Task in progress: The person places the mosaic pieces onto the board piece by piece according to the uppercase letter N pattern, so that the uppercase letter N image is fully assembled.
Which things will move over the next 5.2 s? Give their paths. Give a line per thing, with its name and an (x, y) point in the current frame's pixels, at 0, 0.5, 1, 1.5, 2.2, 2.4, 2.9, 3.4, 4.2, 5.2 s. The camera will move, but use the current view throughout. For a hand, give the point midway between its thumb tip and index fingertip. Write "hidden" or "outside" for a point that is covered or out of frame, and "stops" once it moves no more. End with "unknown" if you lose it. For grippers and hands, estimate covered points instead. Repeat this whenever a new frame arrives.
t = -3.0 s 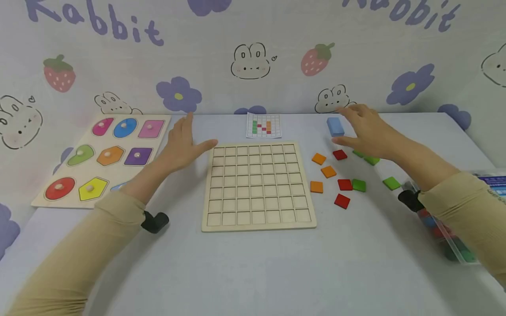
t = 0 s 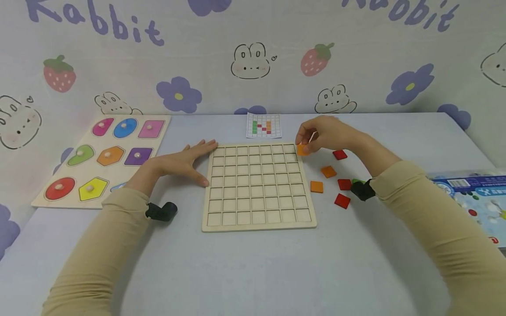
orange square tile: (302, 150) (280, 157) (270, 163) (268, 168) stops
right hand: (303, 149) (283, 155) (271, 160) (270, 164) (270, 165) (270, 166) (275, 159) (299, 144) (322, 158) (323, 172)

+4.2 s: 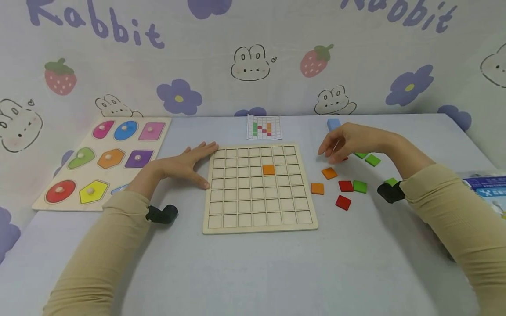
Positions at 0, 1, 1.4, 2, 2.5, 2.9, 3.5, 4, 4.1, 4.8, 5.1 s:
orange square tile: (329, 173) (329, 173) (328, 173) (327, 174) (312, 167) (296, 172) (275, 176) (270, 179) stops
right hand: (323, 159) (323, 173) (325, 173) (323, 170) (308, 165) (294, 168) (274, 172) (271, 174) stops

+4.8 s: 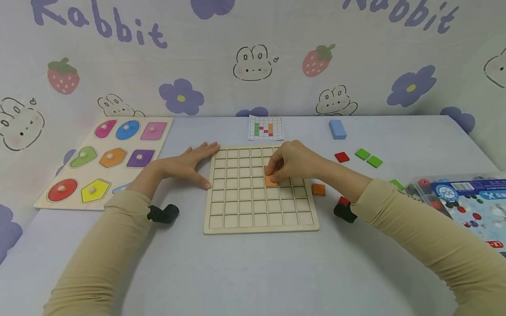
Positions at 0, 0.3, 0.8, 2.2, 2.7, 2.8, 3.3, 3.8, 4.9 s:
orange square tile: (319, 190) (319, 190) (319, 190) (319, 190) (319, 190) (319, 190) (319, 190) (320, 187) (299, 177)
right hand: (273, 177) (272, 177) (272, 177) (313, 181) (315, 186) (316, 186) (317, 187) (320, 186) (298, 175)

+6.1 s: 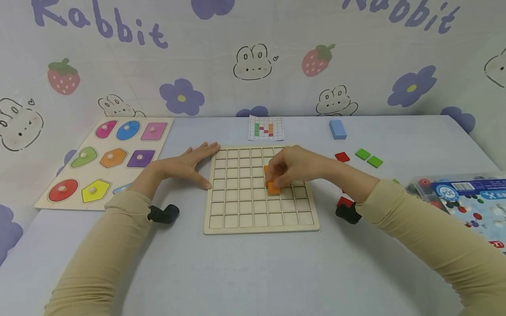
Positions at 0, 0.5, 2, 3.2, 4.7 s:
right hand: (274, 182) (273, 184) (280, 174) (326, 132) (332, 159)

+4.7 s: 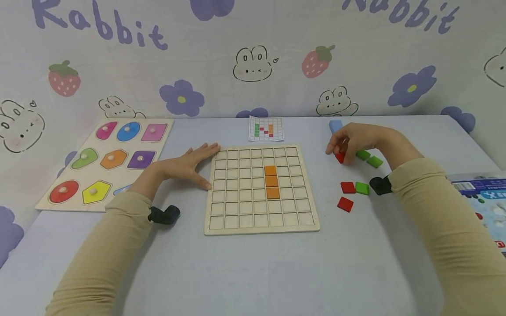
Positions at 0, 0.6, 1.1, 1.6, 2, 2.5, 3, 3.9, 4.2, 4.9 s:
red square tile: (340, 157) (341, 155) (325, 152) (297, 161) (280, 179) (274, 200) (274, 205) stops
right hand: (332, 159) (334, 159) (319, 154) (295, 162) (278, 176) (273, 195) (273, 199) (273, 200) (280, 188) (319, 171)

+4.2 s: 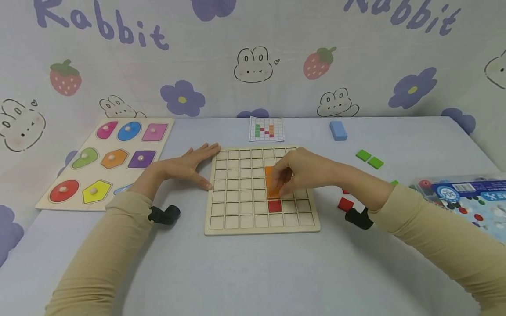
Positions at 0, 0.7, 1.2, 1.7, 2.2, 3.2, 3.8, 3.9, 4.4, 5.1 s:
red square tile: (345, 191) (345, 191) (345, 191) (348, 188) (344, 186) (312, 183) (278, 182) (272, 182) (259, 182) (260, 193)
right hand: (280, 189) (319, 172) (335, 182) (341, 187) (339, 186) (310, 182) (279, 180) (274, 180) (261, 177) (262, 187)

